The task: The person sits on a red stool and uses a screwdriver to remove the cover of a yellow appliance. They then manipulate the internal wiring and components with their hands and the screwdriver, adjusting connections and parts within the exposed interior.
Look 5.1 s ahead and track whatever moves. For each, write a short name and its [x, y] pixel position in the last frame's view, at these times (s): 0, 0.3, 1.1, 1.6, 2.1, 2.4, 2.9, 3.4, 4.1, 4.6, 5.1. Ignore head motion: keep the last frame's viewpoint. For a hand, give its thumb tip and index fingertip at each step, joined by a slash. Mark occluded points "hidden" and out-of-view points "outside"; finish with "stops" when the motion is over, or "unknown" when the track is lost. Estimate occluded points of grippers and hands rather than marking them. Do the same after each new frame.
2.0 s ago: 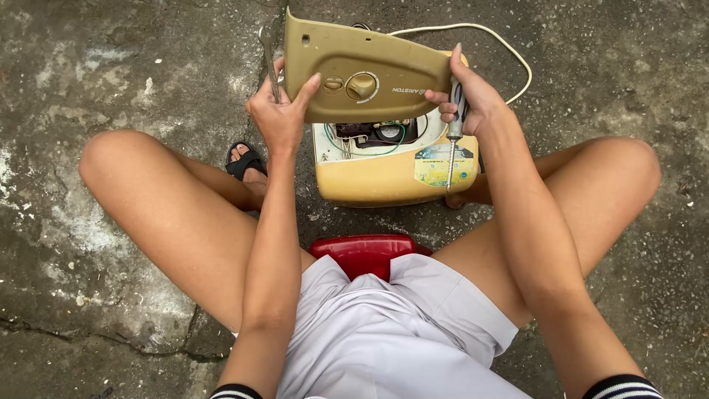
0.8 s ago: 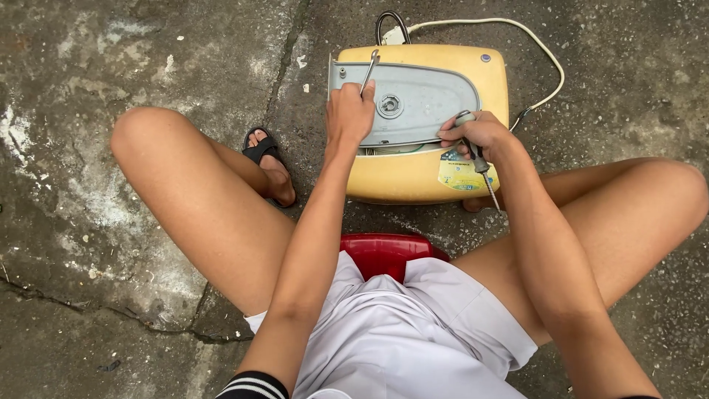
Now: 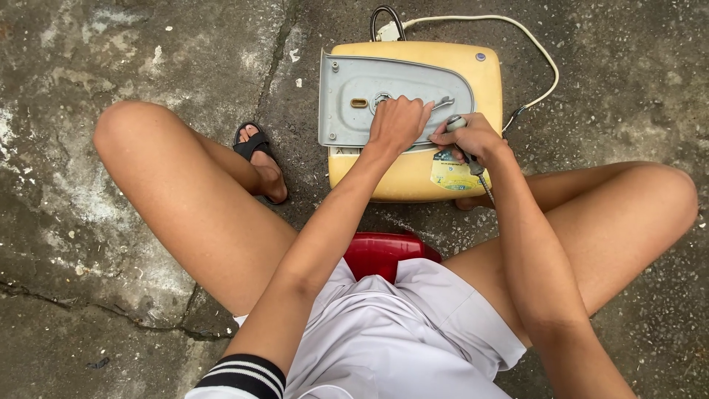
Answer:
tan and gray plastic cover: [388, 98] [397, 96] [410, 103] [406, 102] [402, 100] [401, 90] [295, 30] [275, 90] [289, 99] [300, 83] [300, 83]
small silver wrench: [438, 104] [431, 123] [305, 59] stops
gray and blue handled screwdriver: [473, 163] [482, 159] [478, 124] [479, 119] [479, 118] [482, 116] [483, 146] [472, 134] [451, 116] [441, 95] [457, 57]
left hand: [430, 106]/[412, 120] [424, 117]/[407, 128] [374, 66]/[358, 81] [362, 88]/[346, 85] [344, 56]/[342, 53] [331, 84]/[324, 79] [255, 75]/[250, 79] [269, 148]/[263, 158] [287, 157]/[284, 166] [297, 106]/[281, 113] [305, 97]/[290, 85]
right hand: [433, 142]/[437, 136] [445, 136]/[449, 131] [448, 127]/[466, 121] [450, 126]/[467, 120] [451, 126]/[470, 125] [459, 118]/[479, 110] [458, 108]/[460, 115] [446, 92]/[457, 94] [449, 74]/[455, 72] [436, 56]/[440, 46] [449, 34]/[459, 17]

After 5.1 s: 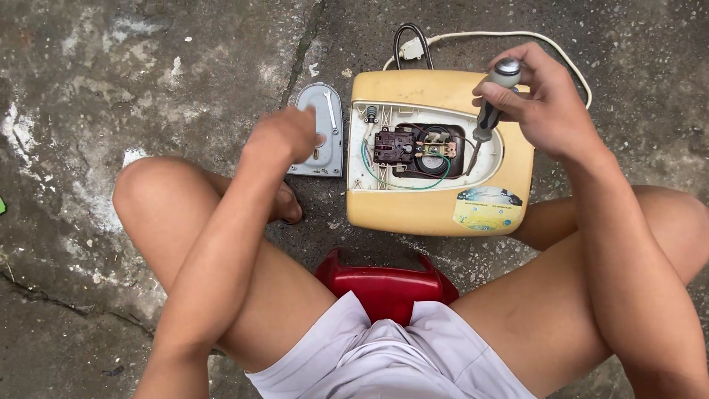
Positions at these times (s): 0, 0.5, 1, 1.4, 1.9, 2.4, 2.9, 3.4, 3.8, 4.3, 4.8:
gray and blue handled screwdriver: [490, 113] [508, 124] [501, 124] [490, 125] [485, 124] [490, 119] [507, 116] stops
left hand: [323, 139]/[307, 123] [341, 148]/[318, 142] [331, 146]/[320, 132] [328, 144]/[318, 125] [326, 145]/[307, 142] [333, 145]/[312, 138] [330, 142]/[313, 136] [326, 139]/[311, 131] [331, 143]/[318, 131] [330, 147]/[323, 130] [331, 154]/[322, 139]
right hand: [482, 89]/[494, 72] [502, 112]/[518, 92] [500, 114]/[519, 91] [488, 118]/[512, 94] [481, 118]/[501, 95] [484, 111]/[504, 93] [499, 108]/[523, 90] [494, 110]/[519, 89] stops

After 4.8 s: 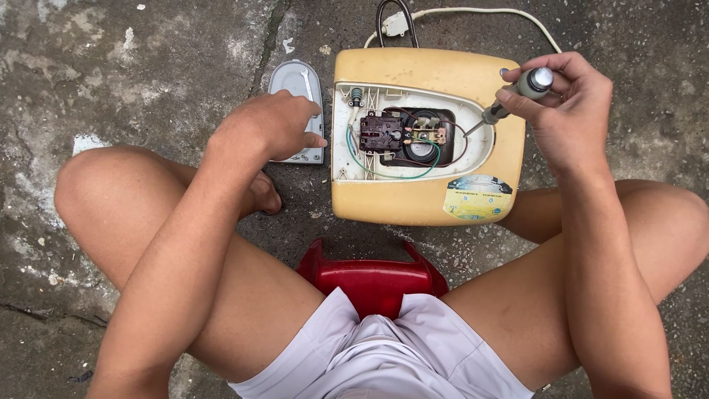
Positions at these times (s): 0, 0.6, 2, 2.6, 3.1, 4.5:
gray and blue handled screwdriver: [508, 102] [460, 103] [358, 79] [345, 90] [339, 90] [322, 45]
left hand: [319, 145]/[308, 127] [360, 130]/[364, 129] [379, 53]/[367, 61] [354, 57]/[356, 63] [344, 60]/[352, 69] [338, 51]/[317, 57]
right hand: [498, 94]/[527, 71] [457, 94]/[475, 77] [431, 123]/[434, 126] [438, 122]/[432, 127] stops

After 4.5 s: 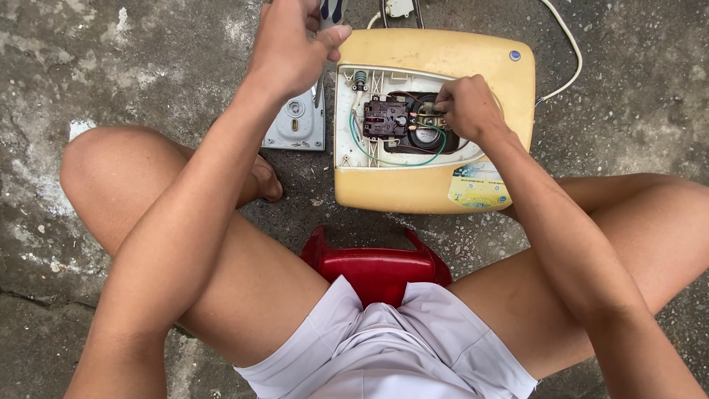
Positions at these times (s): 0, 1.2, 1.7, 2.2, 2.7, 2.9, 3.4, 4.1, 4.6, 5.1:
gray and blue handled screwdriver: [329, 22] [328, 33] [327, 32] [348, 31] [345, 19] [350, 20] [338, 12] [342, 18] [337, 30] [347, 41]
left hand: [346, 28]/[324, 34] [344, 35]/[320, 39] [343, 35]/[317, 38] [363, 47]/[334, 15] [359, 36]/[338, 20] [363, 37]/[336, 8] [354, 25]/[332, 6] [362, 15]/[333, 21] [357, 9]/[338, 9] [366, 7]/[358, 16]
right hand: [445, 108]/[440, 111] [446, 104]/[444, 113] [477, 65]/[469, 67] [439, 96]/[441, 79] [429, 106]/[426, 105] [435, 108]/[425, 105] [432, 105]/[426, 107] [432, 105]/[423, 100] [433, 101]/[425, 110] [433, 91]/[430, 86]

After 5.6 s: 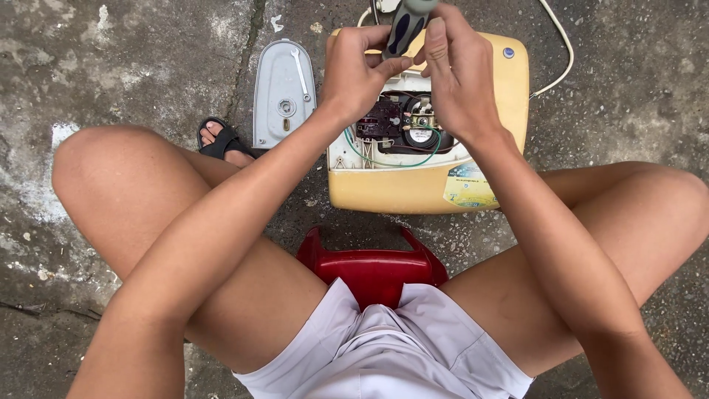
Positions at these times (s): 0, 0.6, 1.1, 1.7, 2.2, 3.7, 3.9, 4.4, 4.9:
gray and blue handled screwdriver: [401, 35] [389, 46] [390, 50] [396, 55] [386, 62] [383, 72] [382, 73] [376, 77] [377, 80]
left hand: [414, 60]/[411, 51] [394, 74]/[395, 62] [395, 79]/[396, 63] [382, 88]/[397, 78] [369, 95]/[375, 95] [348, 87]/[355, 44] [348, 84]/[353, 42] [350, 84]/[353, 59] [352, 79]/[350, 50]
right hand: [434, 25]/[412, 11] [387, 48]/[394, 13] [387, 51]/[392, 20] [386, 58]/[414, 41] [366, 70]/[408, 47] [359, 62]/[404, 37] [383, 85]/[391, 62] [430, 78]/[368, 73] [376, 78]/[389, 56]

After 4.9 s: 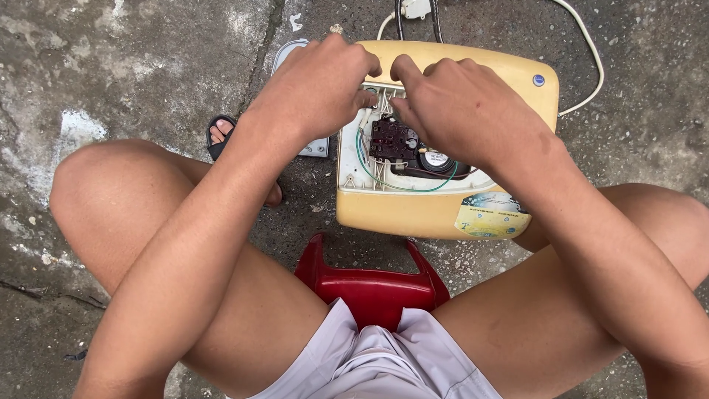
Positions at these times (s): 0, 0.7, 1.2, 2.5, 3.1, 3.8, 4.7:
gray and blue handled screwdriver: [399, 106] [407, 100] [404, 101] [409, 100] [411, 80] [399, 106] [397, 106]
left hand: [372, 102]/[373, 70] [367, 106]/[371, 77] [371, 115]/[380, 81] [368, 119]/[367, 89] [408, 117]/[422, 106] [402, 127]/[404, 143] [398, 117]/[406, 136]
right hand: [398, 105]/[414, 82] [381, 82]/[410, 64] [395, 113]/[397, 79] [383, 94]/[431, 75] [380, 78]/[428, 51] [375, 111]/[413, 92] [397, 117]/[400, 85]

